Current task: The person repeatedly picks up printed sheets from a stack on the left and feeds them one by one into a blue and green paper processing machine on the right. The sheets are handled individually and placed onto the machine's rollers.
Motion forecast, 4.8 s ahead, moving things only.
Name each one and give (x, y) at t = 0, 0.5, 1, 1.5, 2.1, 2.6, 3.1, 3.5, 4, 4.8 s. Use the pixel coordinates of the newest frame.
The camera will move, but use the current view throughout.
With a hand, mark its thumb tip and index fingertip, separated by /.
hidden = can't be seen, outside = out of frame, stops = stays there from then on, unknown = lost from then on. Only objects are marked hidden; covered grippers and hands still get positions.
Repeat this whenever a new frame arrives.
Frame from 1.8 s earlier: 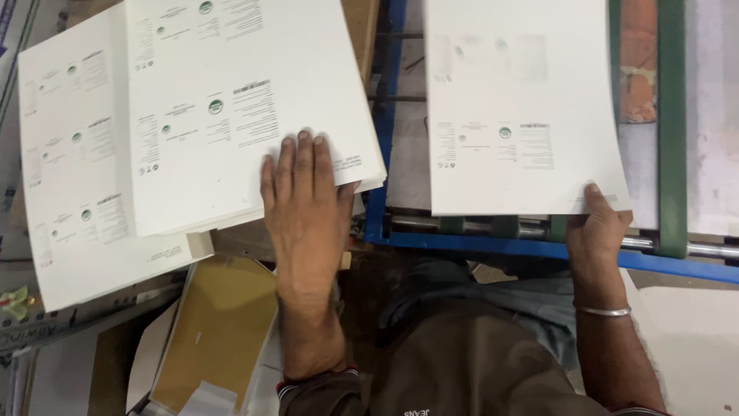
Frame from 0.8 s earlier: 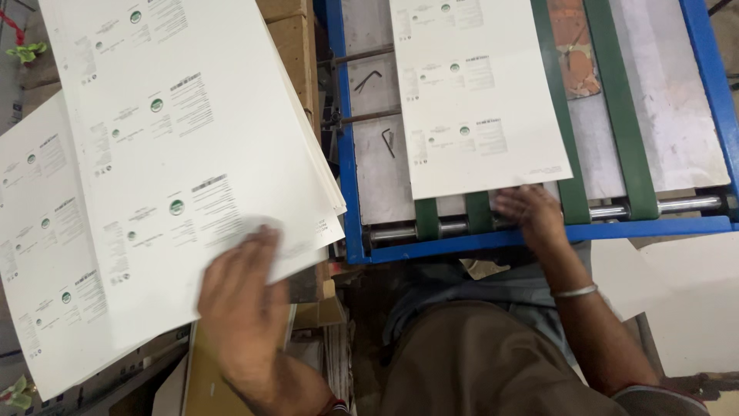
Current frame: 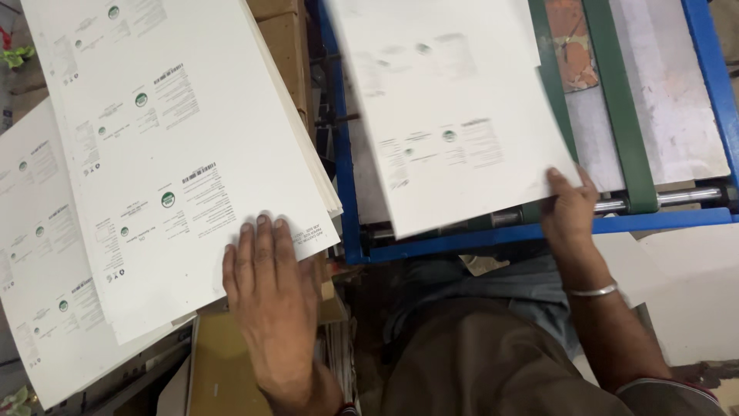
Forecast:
printed white sheet: (450, 98) (487, 145) (478, 82) (468, 51) (468, 51) hidden hidden hidden hidden hidden
printed white sheet: (179, 139) (180, 143) (177, 150) (293, 149) (493, 108) (484, 110) (421, 78) (421, 78) (421, 78) hidden
printed white sheet: hidden hidden hidden (105, 160) (172, 129) (179, 133) (204, 154) (378, 120) (467, 145) (489, 57)
printed white sheet: hidden hidden hidden hidden hidden hidden (80, 193) (80, 193) (158, 139) (180, 145)
left hand: (314, 253)/(286, 223) (287, 242)/(269, 220) (291, 254)/(278, 219) (421, 255)/(404, 213) (284, 230)/(275, 204) (285, 238)/(280, 213) (336, 241)/(320, 193) (352, 216)/(299, 173) (259, 195)/(248, 172) (297, 252)/(284, 225)
right hand: (552, 172)/(555, 158) (567, 241)/(570, 230) (544, 166)/(539, 162) (454, 245)/(423, 215) (560, 203)/(570, 186) (544, 200)/(557, 188) (472, 210)/(449, 196) (506, 163)/(508, 142) (556, 229)/(563, 214) (508, 193)/(496, 192)

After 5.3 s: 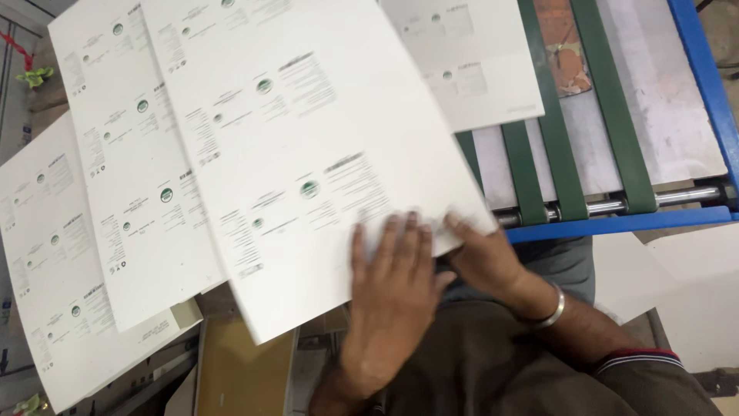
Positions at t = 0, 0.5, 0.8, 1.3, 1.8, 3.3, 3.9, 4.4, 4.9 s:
printed white sheet: (314, 139) (481, 114) (479, 151) (469, 91) (454, 61) hidden hidden hidden hidden
printed white sheet: (129, 168) (177, 154) (180, 161) (183, 161) (274, 165) (473, 66) (473, 66) (473, 66) hidden
printed white sheet: hidden hidden hidden hidden (116, 186) (176, 153) (333, 138) (488, 132) (472, 114)
printed white sheet: hidden hidden hidden hidden hidden hidden (157, 177) (186, 154) (183, 161)
left hand: (449, 274)/(424, 229) (289, 240)/(271, 221) (279, 253)/(276, 240) (296, 257)/(280, 236) (415, 263)/(403, 227) (273, 254)/(264, 229) (423, 275)/(399, 234) (291, 243)/(283, 221) (295, 248)/(283, 227)
right hand: (453, 222)/(438, 201) (565, 193)/(570, 182) (561, 242)/(564, 233) (531, 179)/(520, 179) (449, 257)/(418, 238) (513, 193)/(503, 188) (494, 195)/(480, 189) (574, 214)/(575, 203) (546, 187)/(548, 197)

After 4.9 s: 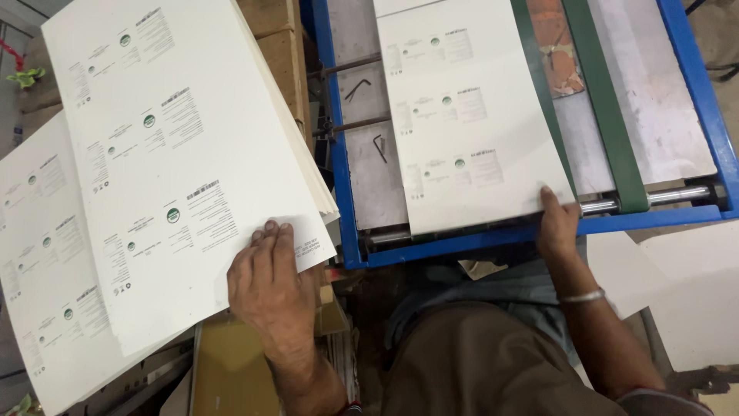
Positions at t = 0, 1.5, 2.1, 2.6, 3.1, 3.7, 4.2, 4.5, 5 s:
printed white sheet: (473, 113) (445, 26) hidden hidden hidden hidden hidden hidden hidden
printed white sheet: (182, 162) (477, 153) (472, 71) (472, 71) (472, 71) hidden hidden hidden hidden
printed white sheet: hidden (179, 157) (186, 148) (323, 132) (490, 122) (473, 111) (455, 70) stops
printed white sheet: hidden hidden hidden (135, 175) (180, 154) (187, 157) (257, 152) (394, 104) (486, 140)
printed white sheet: hidden hidden hidden hidden hidden hidden (114, 204) (114, 204) (180, 153)
left hand: (296, 249)/(284, 228) (282, 253)/(280, 227) (282, 256)/(279, 225) (449, 273)/(425, 230) (296, 236)/(286, 221) (311, 258)/(292, 229) (361, 255)/(358, 219) (404, 256)/(369, 221) (300, 233)/(290, 222)
right hand: (547, 187)/(548, 197) (543, 247)/(550, 231) (511, 187)/(497, 187) (453, 200)/(443, 188) (565, 203)/(571, 189) (548, 182)/(555, 184) (460, 228)/(435, 210) (491, 183)/(485, 176) (555, 234)/(560, 220)

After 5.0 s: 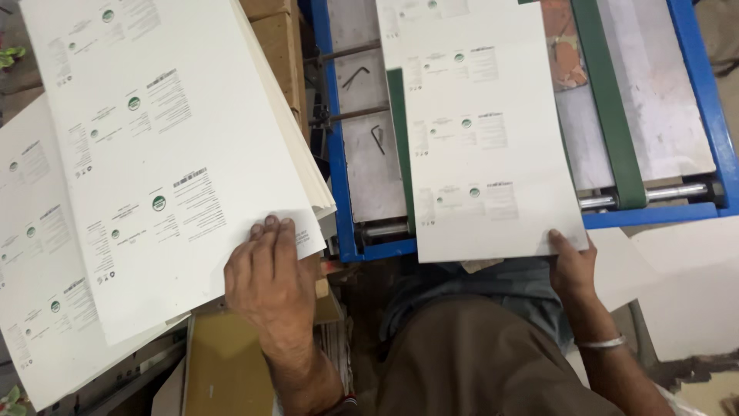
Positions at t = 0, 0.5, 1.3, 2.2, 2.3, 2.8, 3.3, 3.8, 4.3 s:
printed white sheet: (487, 136) (478, 115) (442, 2) (442, 2) (442, 2) hidden hidden hidden hidden
printed white sheet: (171, 148) (174, 149) (318, 135) (480, 137) (477, 123) (483, 58) (483, 58) (483, 58) hidden
printed white sheet: hidden hidden (121, 169) (174, 153) (176, 150) (161, 145) (375, 102) (489, 133) (473, 107)
printed white sheet: hidden hidden hidden hidden hidden (292, 184) (292, 184) (170, 147) (173, 150)
left hand: (296, 231)/(286, 220) (304, 247)/(287, 224) (452, 271)/(427, 227) (291, 238)/(281, 224) (296, 241)/(281, 224) (244, 248)/(238, 215) (406, 262)/(363, 217) (285, 243)/(282, 223) (294, 251)/(283, 225)
right hand: (553, 232)/(558, 218) (543, 197)/(544, 189) (454, 205)/(441, 181) (550, 224)/(552, 217) (545, 207)/(547, 200) (499, 192)/(487, 188) (494, 177)/(488, 163) (564, 222)/(568, 211) (543, 186)/(554, 182)

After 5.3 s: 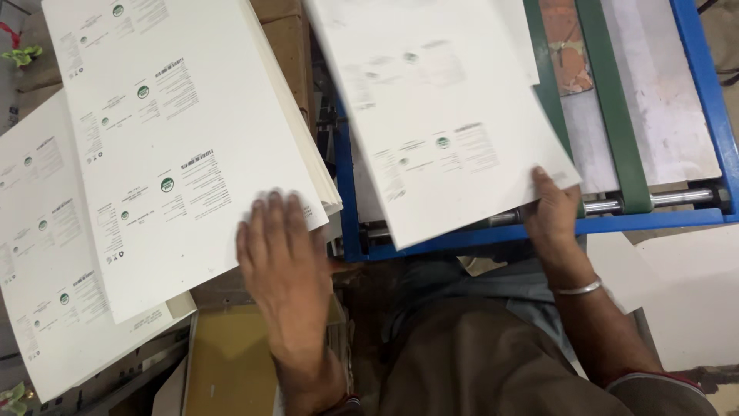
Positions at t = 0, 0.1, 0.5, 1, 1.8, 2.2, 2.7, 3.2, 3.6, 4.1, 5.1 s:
printed white sheet: (436, 104) (479, 96) (490, 150) (477, 94) (506, 45) (506, 45) hidden hidden hidden hidden hidden
printed white sheet: (179, 133) (179, 135) (193, 132) (187, 139) (391, 112) (494, 123) (484, 115) (485, 56) (485, 56) (485, 56) hidden
printed white sheet: hidden hidden hidden hidden (184, 125) (189, 133) (190, 141) (196, 138) (344, 124) (491, 129) (466, 63)
printed white sheet: hidden hidden hidden hidden hidden hidden hidden (109, 241) (109, 241) (186, 132) (192, 140)
left hand: (329, 228)/(293, 199) (310, 227)/(289, 198) (310, 231)/(298, 213) (312, 245)/(296, 216) (371, 235)/(337, 202) (304, 225)/(294, 209) (303, 238)/(294, 217) (315, 237)/(289, 214) (420, 261)/(392, 219) (295, 225)/(292, 205) (304, 231)/(277, 209)
right hand: (538, 169)/(545, 163) (556, 173)/(572, 166) (560, 238)/(562, 232) (530, 180)/(522, 179) (514, 174)/(513, 162) (567, 212)/(573, 200) (550, 198)/(555, 190) (476, 203)/(459, 195) (486, 189)/(477, 174) (569, 216)/(571, 205) (482, 197)/(462, 188)

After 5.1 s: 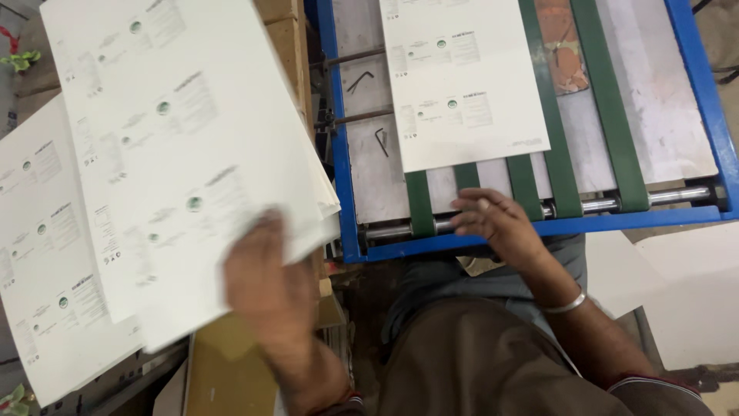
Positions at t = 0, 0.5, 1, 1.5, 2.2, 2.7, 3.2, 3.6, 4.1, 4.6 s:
printed white sheet: (191, 150) (418, 112) (489, 143) (478, 97) (485, 50) (485, 50) hidden hidden hidden hidden
printed white sheet: (106, 254) (106, 254) (188, 136) (187, 139) (319, 116) (489, 111) (476, 111) (484, 55) stops
printed white sheet: hidden hidden hidden hidden (142, 158) (183, 133) (189, 142) (178, 135) (381, 101) (488, 132)
printed white sheet: hidden hidden hidden hidden hidden hidden hidden (301, 180) (301, 180) (186, 135)
left hand: (303, 237)/(276, 216) (348, 229)/(305, 197) (309, 233)/(293, 213) (309, 245)/(293, 219) (440, 262)/(418, 220) (299, 226)/(290, 205) (302, 239)/(292, 216) (249, 245)/(249, 208) (407, 249)/(377, 222) (286, 221)/(283, 204)
right hand: (481, 201)/(461, 192) (525, 170)/(524, 159) (562, 235)/(566, 224) (543, 173)/(542, 169) (461, 200)/(449, 180) (569, 203)/(573, 192) (549, 199)/(554, 191) (498, 197)/(488, 191) (499, 180)/(492, 169) (559, 223)/(561, 211)

